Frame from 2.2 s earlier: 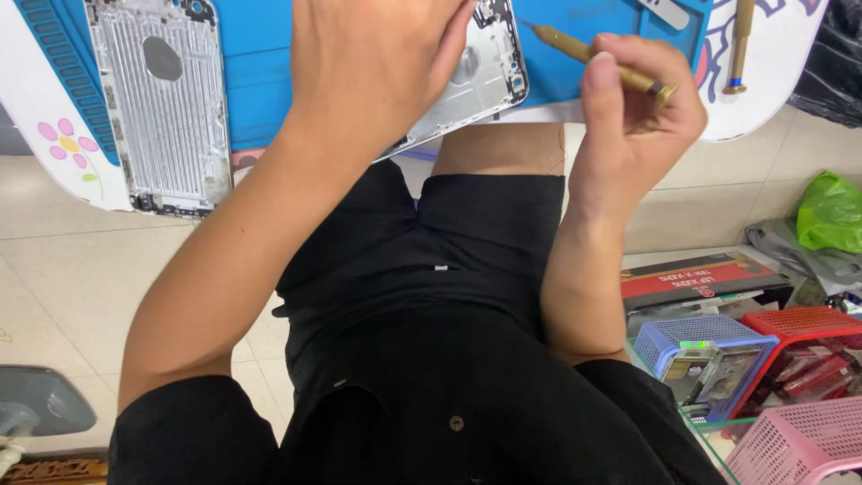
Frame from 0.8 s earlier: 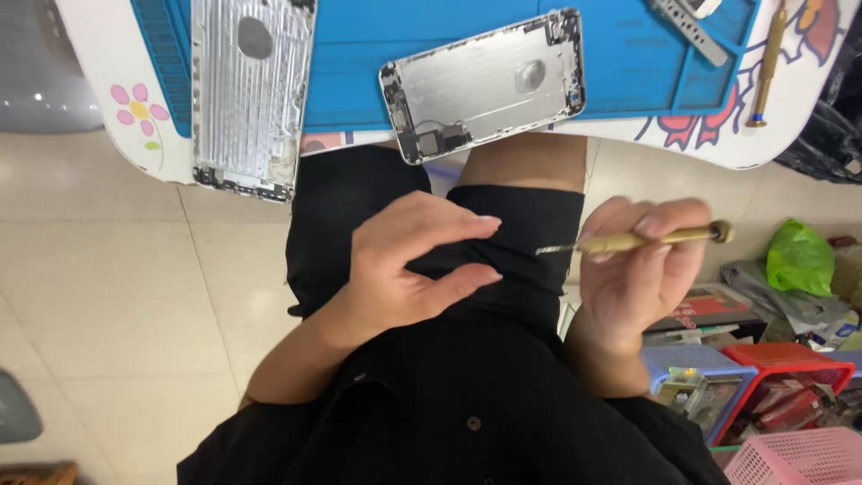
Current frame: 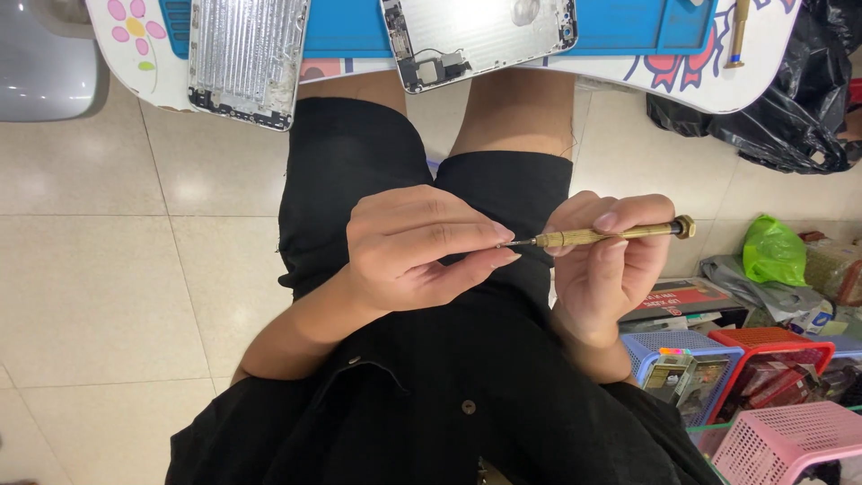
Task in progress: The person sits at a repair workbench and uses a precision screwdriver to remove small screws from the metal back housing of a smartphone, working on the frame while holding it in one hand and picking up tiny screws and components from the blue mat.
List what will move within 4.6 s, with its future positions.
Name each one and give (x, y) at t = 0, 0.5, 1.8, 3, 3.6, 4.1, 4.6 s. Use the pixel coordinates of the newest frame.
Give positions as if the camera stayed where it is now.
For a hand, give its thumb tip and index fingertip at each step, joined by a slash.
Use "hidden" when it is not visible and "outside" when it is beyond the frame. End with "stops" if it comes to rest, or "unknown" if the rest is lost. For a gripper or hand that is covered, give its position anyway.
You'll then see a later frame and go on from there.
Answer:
gold precision screwdriver: (598, 234) (600, 217) (611, 204) (604, 197) (606, 179) (577, 93) (574, 71)
silver phone back housing with components: (480, 24) (480, 24) (480, 24) (480, 24) (480, 24) (480, 24) (508, 39)
left hand: (514, 248)/(502, 228) (502, 227)/(491, 216) (520, 214)/(502, 196) (519, 203)/(502, 191) (503, 173)/(498, 140) (486, 6)/outside outside
right hand: (618, 237)/(607, 227) (618, 217)/(606, 211) (648, 204)/(623, 194) (633, 195)/(614, 188) (635, 180)/(624, 175) (583, 93)/(602, 96) (578, 74)/(599, 75)

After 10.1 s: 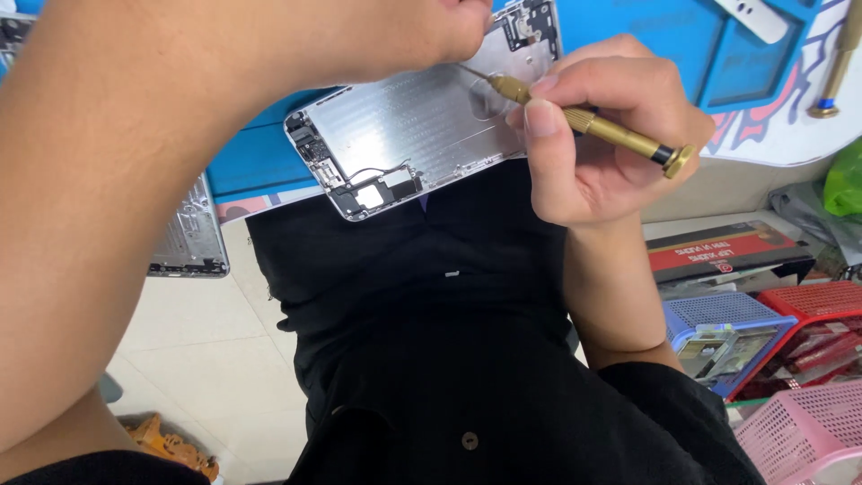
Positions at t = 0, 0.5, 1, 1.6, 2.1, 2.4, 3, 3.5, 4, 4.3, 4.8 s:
gold precision screwdriver: (576, 117) (663, 96) (660, 60) (642, 362) outside outside outside outside (634, 273) (637, 194) (690, 161)
silver phone back housing with components: hidden (422, 122) (428, 114) (406, 125) (406, 125) (406, 125) (406, 125) (406, 125) (406, 125) (420, 119) (501, 214)
right hand: (536, 91)/(557, 81) (663, 82)/(672, 70) (649, 39)/(658, 35) (711, 379)/(630, 337) outside outside outside outside (642, 304)/(632, 249) (629, 231)/(610, 174) (664, 224)/(650, 154)

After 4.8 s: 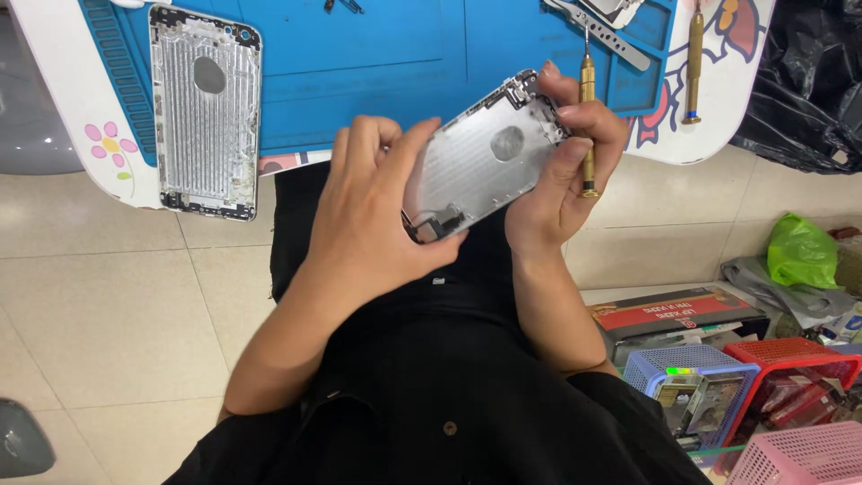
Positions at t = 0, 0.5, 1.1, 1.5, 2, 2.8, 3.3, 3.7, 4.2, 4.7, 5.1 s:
gold precision screwdriver: (587, 115) (543, 253) (471, 231) (501, 258) (511, 246) (519, 241) (528, 238) (578, 350) (543, 351) (529, 352) (530, 349)
silver phone back housing with components: (481, 159) (457, 316) (444, 318) (448, 323) (467, 335) (482, 323) (490, 315) (492, 291) (489, 301) stops
left hand: (458, 240)/(429, 121) (417, 265)/(445, 245) (433, 342)/(441, 309) (414, 292)/(432, 294) (425, 290)/(453, 289) (449, 281)/(472, 260) (453, 274)/(463, 275) (445, 273)/(455, 271) (440, 303)/(451, 290) (441, 310)/(450, 296) (440, 309)/(448, 298)
right hand: (578, 151)/(568, 118) (545, 274)/(518, 259) (465, 245)/(452, 234) (488, 274)/(481, 255) (512, 276)/(495, 252) (530, 272)/(509, 250) (543, 271)/(517, 238) (633, 366)/(602, 324) (545, 354)/(549, 344) (528, 355)/(529, 345) (529, 350)/(533, 342)

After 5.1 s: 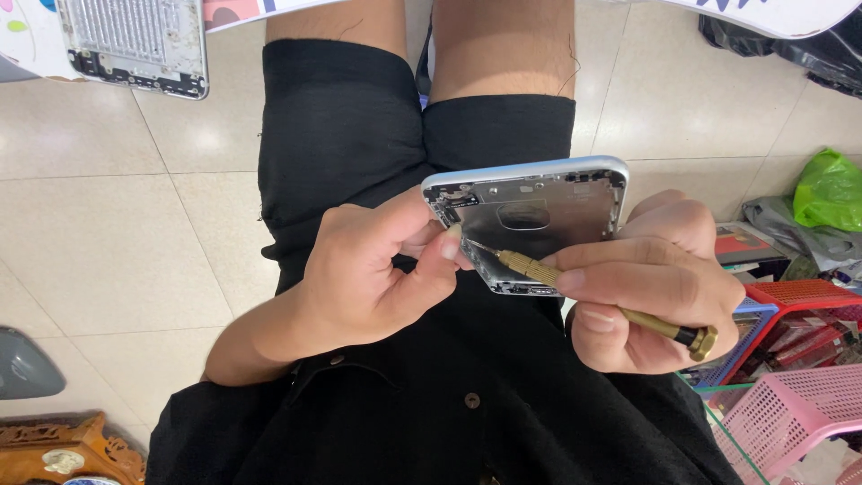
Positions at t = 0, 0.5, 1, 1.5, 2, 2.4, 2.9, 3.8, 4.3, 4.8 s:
gold precision screwdriver: (587, 291) (586, 282) (582, 280) (566, 290) (559, 276) (537, 256) (528, 238) (548, 227) (558, 239) (555, 253)
silver phone back housing with components: (525, 226) (524, 223) (520, 221) (517, 227) (502, 230) (491, 229) (482, 219) (489, 218) (502, 235) (500, 248)
left hand: (457, 235)/(467, 222) (456, 233)/(466, 218) (457, 229)/(467, 216) (451, 229)/(463, 217) (437, 224)/(448, 222) (438, 210)/(450, 208) (425, 193)/(434, 205) (434, 181)/(457, 183) (442, 191)/(463, 199) (438, 194)/(454, 210)
right hand: (586, 292)/(591, 281) (585, 284)/(587, 283) (576, 282)/(581, 274) (527, 311)/(553, 285) (521, 294)/(563, 272) (519, 262)/(540, 251) (511, 241)/(560, 230) (527, 241)/(571, 208) (545, 243)/(597, 219) (549, 256)/(581, 232)

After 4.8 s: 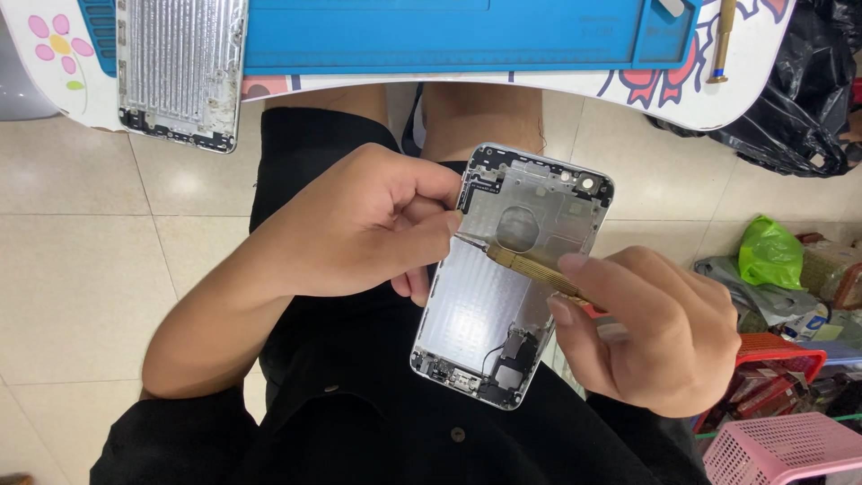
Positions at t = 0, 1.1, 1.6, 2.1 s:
gold precision screwdriver: (555, 279) (552, 262) (544, 271) (545, 255)
silver phone back housing with components: (508, 275) (508, 252) (503, 266) (505, 259)
left hand: (458, 228)/(468, 243) (456, 205)/(479, 212) (445, 207)/(472, 213) (444, 201)/(476, 200)

